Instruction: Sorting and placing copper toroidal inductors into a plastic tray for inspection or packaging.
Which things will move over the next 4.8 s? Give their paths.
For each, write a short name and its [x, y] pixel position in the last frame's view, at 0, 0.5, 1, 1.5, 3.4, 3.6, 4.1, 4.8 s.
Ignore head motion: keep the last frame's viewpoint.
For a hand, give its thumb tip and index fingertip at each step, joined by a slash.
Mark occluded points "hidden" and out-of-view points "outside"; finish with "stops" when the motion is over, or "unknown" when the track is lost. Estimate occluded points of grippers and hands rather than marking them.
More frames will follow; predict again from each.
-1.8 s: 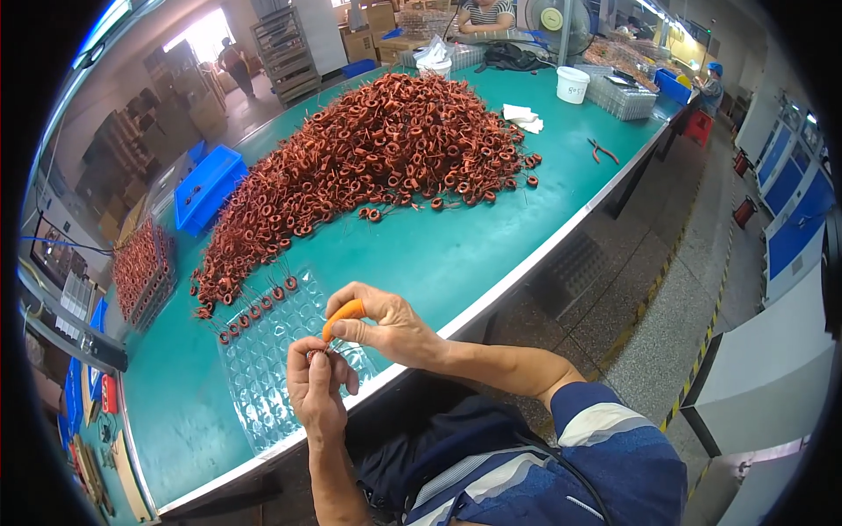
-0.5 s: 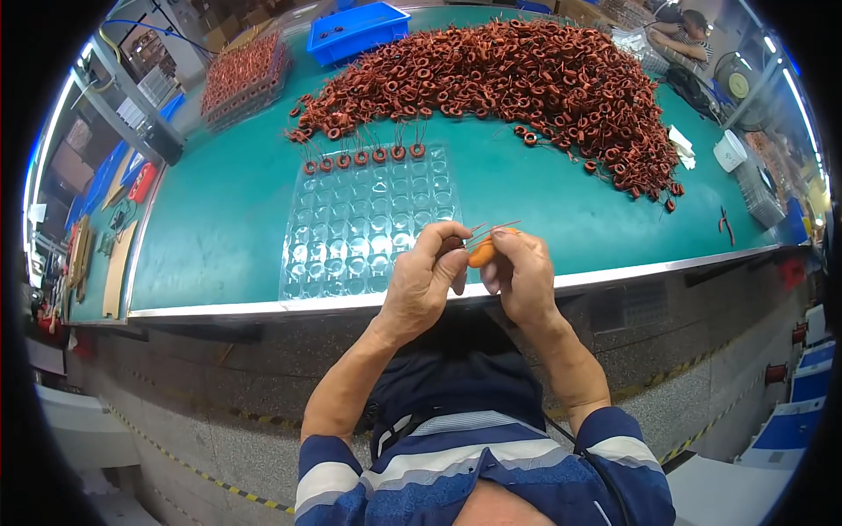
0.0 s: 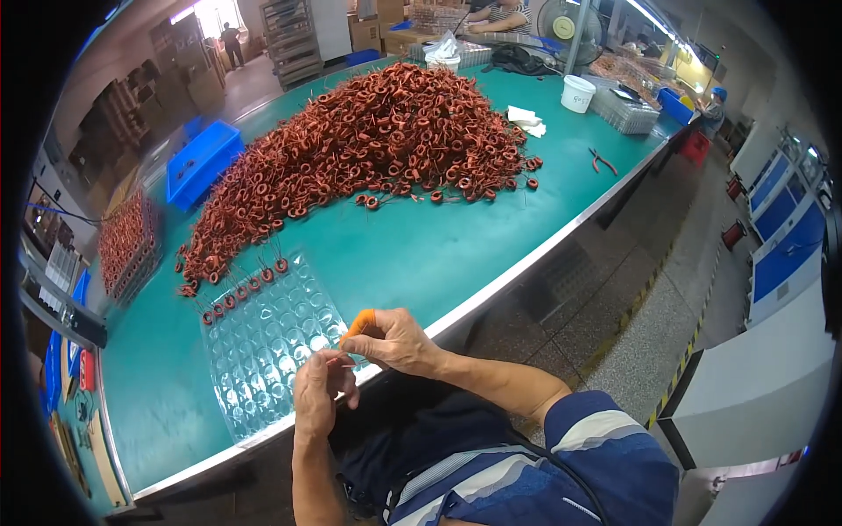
copper toroidal inductor: [334, 362] [326, 363] [315, 360] [347, 365] [286, 258] stops
left hand: [315, 354]/[347, 358] [330, 365]/[336, 354] [329, 349]/[339, 342] [362, 381]/[350, 357] [341, 361]/[324, 343] [340, 365]/[323, 347] [319, 359]/[307, 341] [406, 510]/[419, 504]
right hand: [346, 343]/[343, 341] [351, 351]/[345, 342] [376, 308]/[368, 314] [355, 335]/[360, 355] [300, 238]/[297, 232] [302, 241]/[298, 228] [379, 221]/[370, 206] [378, 206]/[378, 202]

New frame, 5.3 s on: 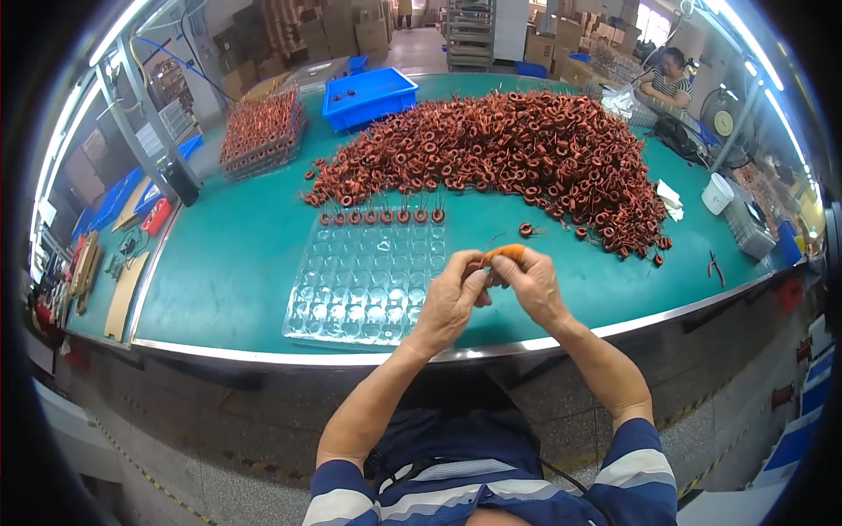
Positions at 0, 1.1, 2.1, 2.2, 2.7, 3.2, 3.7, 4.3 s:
copper toroidal inductor: [484, 268] [457, 284] [452, 302] [454, 311] [459, 323] [457, 322] [467, 317] [466, 329]
left hand: [483, 273]/[482, 257] [457, 283]/[466, 278] [453, 302]/[463, 299] [451, 306]/[467, 312] [466, 327]/[479, 312] [463, 320]/[467, 316] [469, 329]/[465, 306] [455, 349]/[459, 338]
right hand: [497, 258]/[487, 259] [497, 258]/[478, 265] [488, 274]/[481, 266] [486, 281]/[481, 282] [494, 292]/[490, 284] [505, 286]/[498, 279] [483, 301]/[478, 313] [475, 322]/[474, 333]

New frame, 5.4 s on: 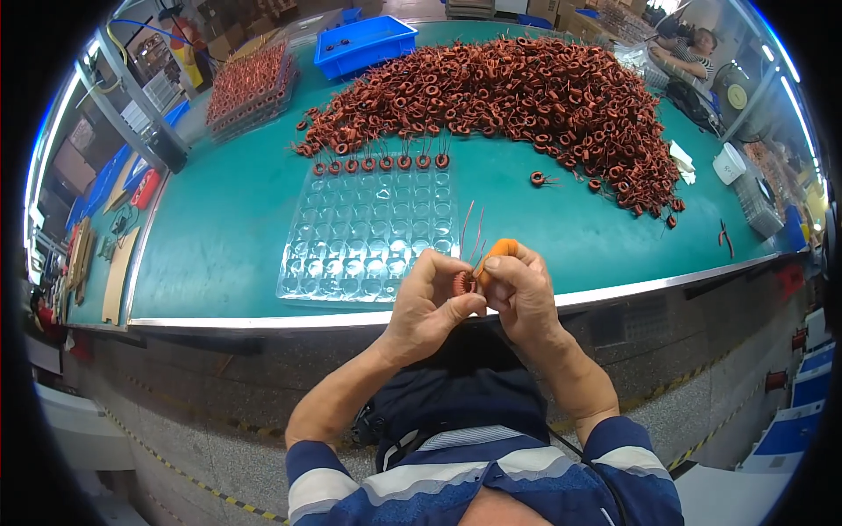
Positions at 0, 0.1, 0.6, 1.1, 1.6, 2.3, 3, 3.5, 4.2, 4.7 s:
copper toroidal inductor: [463, 283] [459, 278] [455, 276] [453, 278] [455, 273] [446, 282] [438, 282] [444, 264] [444, 174] [444, 172]
left hand: [479, 297]/[466, 270] [474, 294]/[463, 267] [465, 283]/[469, 260] [462, 276]/[472, 260] [464, 267]/[475, 262] [464, 287]/[462, 271] [457, 289]/[448, 268] [464, 274]/[446, 250] [463, 310]/[454, 270] [466, 306]/[455, 267]
right hand: [492, 254]/[490, 272] [488, 251]/[483, 268] [481, 268]/[474, 268] [467, 273]/[491, 233] [476, 264]/[483, 244] [508, 242]/[495, 227] [487, 260]/[484, 244] [462, 245]/[465, 235] [445, 159]/[452, 155] [535, 173]/[541, 147]

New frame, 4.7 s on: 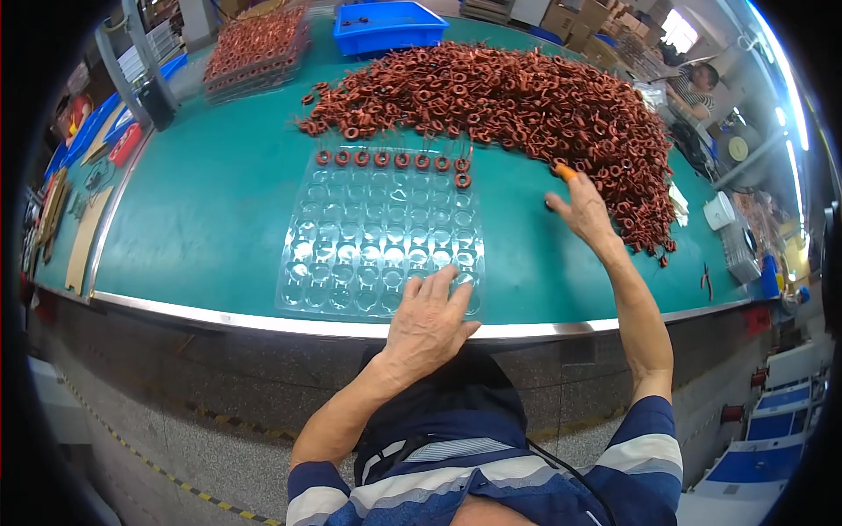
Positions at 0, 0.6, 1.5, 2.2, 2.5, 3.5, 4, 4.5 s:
copper toroidal inductor: [550, 203] [490, 264] [480, 275] [467, 275] [470, 277] [481, 304] [473, 310] [477, 300]
left hand: [471, 326]/[467, 287] [504, 274]/[497, 259] [482, 271]/[493, 274] [479, 281]/[478, 257] [485, 291]/[485, 269] [494, 312]/[495, 301] [484, 314]/[486, 307] [482, 306]/[480, 292]
right hand: [548, 197]/[559, 172] [502, 279]/[508, 248] [511, 278]/[514, 280] [502, 284]/[496, 277] [521, 268]/[514, 251] [508, 293]/[506, 281] [511, 295]/[501, 289] [506, 298]/[492, 299]

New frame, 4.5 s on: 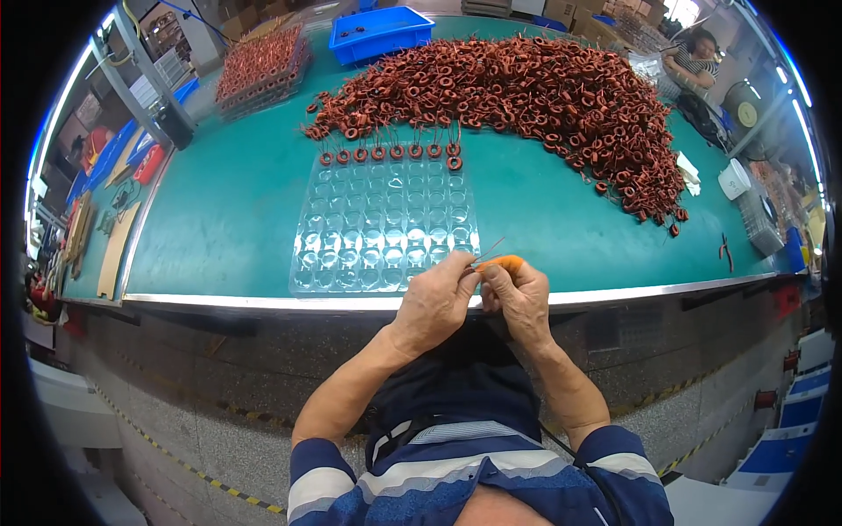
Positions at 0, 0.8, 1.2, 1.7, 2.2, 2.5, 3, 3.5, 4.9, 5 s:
copper toroidal inductor: [468, 271] [467, 280] [457, 276] [447, 274] [441, 257] [430, 179] [369, 164] stops
clear plastic compartment tray: [385, 220] [385, 220] [385, 220] [385, 220] [385, 220] [385, 220] [385, 220] [386, 218] [325, 216] [324, 217]
left hand: [471, 274]/[469, 261] [475, 292]/[471, 270] [466, 279]/[474, 256] [461, 275]/[459, 257] [460, 264]/[445, 233] [451, 265]/[432, 230] [453, 274]/[449, 252] [425, 309]/[430, 267] [353, 297]/[346, 259] [353, 294]/[346, 257]
right hand: [493, 264]/[483, 268] [490, 268]/[489, 275] [480, 268]/[476, 243] [486, 263]/[499, 235] [463, 252]/[474, 218] [463, 164]/[468, 140] [448, 136]/[451, 117] [533, 137]/[534, 127] [541, 84]/[537, 82] [539, 85]/[534, 84]

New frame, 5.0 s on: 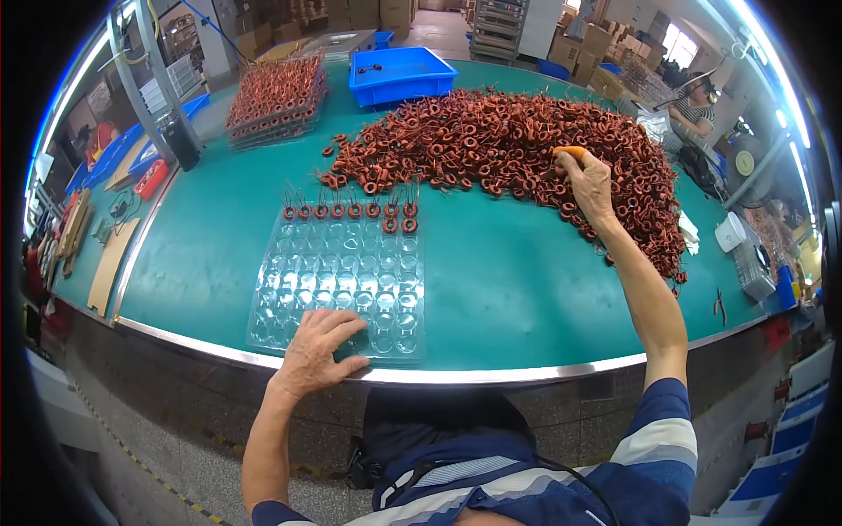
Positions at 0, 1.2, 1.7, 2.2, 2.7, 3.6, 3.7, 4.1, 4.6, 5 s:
copper toroidal inductor: [559, 167] [475, 340] [472, 337] [455, 338] [449, 331] [439, 348] [440, 351] [445, 356] [438, 350] [448, 362]
left hand: [368, 360]/[363, 323] [463, 328]/[486, 324] [471, 327]/[483, 324] [459, 336]/[465, 326] [462, 339]/[463, 315] [449, 355]/[452, 331] [448, 356]/[458, 338] [437, 342]/[463, 353] [426, 334]/[445, 342] [462, 367]/[461, 354]
right hand: [564, 154]/[559, 151] [490, 308]/[490, 299] [494, 336]/[497, 326] [489, 296]/[478, 305] [481, 324]/[465, 322] [475, 337]/[482, 285] [475, 341]/[480, 294] [483, 335]/[474, 306] [491, 359]/[480, 333] [479, 356]/[478, 337]

